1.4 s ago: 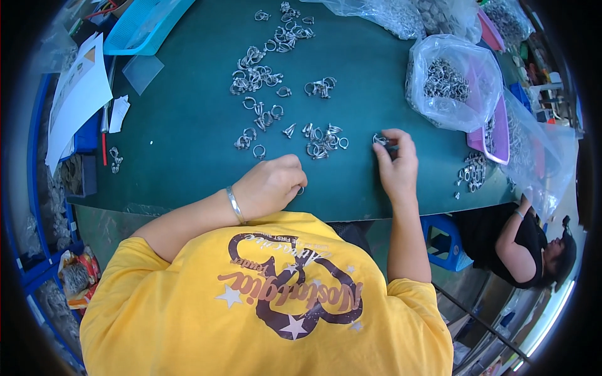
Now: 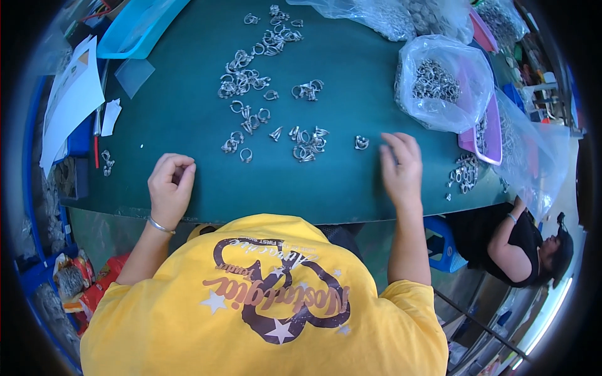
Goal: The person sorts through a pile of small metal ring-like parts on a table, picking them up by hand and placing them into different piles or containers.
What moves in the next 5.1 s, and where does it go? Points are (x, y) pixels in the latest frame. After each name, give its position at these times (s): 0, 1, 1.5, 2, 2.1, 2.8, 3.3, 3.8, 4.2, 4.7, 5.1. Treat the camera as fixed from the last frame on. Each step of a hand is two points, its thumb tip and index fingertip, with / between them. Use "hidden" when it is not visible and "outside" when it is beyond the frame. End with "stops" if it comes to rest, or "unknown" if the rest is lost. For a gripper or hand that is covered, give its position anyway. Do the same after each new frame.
small clump of metal rings: (361, 143) (332, 150) hidden hidden hidden hidden hidden hidden hidden hidden hidden
bunch of metal rings: (309, 144) (309, 144) (316, 148) (281, 144) hidden hidden hidden hidden hidden hidden hidden
small cluster of metal rings: (307, 90) (307, 90) (307, 90) (307, 90) (307, 90) (307, 90) (323, 98) (307, 103) (363, 98) hidden hidden
handful of metal rings: (253, 118) (253, 118) (253, 118) (253, 118) (253, 118) (253, 118) (253, 118) (253, 118) (253, 118) (259, 124) (266, 128)
left hand: (191, 165)/(190, 166) (199, 183)/(199, 181) (200, 183)/(201, 180) stops
right hand: (385, 150)/(384, 139) (331, 154)/(326, 140) (312, 156)/(318, 142) (282, 152)/(280, 137) (285, 159)/(287, 151) (323, 100)/(324, 80) (332, 106)/(334, 95) (309, 111)/(300, 90) (354, 88)/(362, 90) (274, 131)/(263, 120) (269, 136)/(256, 121)

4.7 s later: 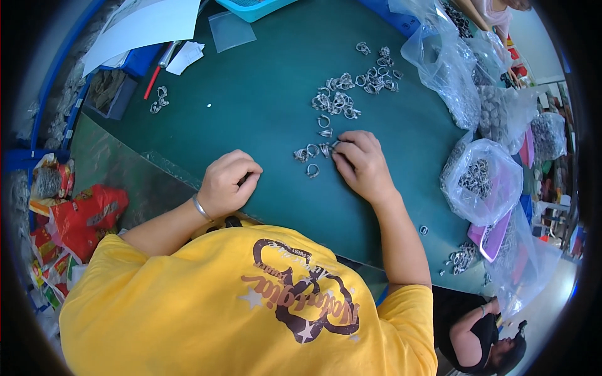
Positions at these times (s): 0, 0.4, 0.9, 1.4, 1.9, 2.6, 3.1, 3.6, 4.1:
handful of metal rings: (334, 148) (339, 155) (332, 159) (312, 161) (363, 143) (354, 123) (367, 157) (375, 199) (367, 195)
right hand: (338, 159)/(336, 145) (332, 161)/(330, 143) (324, 163)/(322, 140) (303, 171)/(308, 152) (350, 141)/(362, 132) (346, 120)/(357, 113) (360, 153)/(368, 143) (371, 179)/(374, 169) (355, 186)/(364, 178)

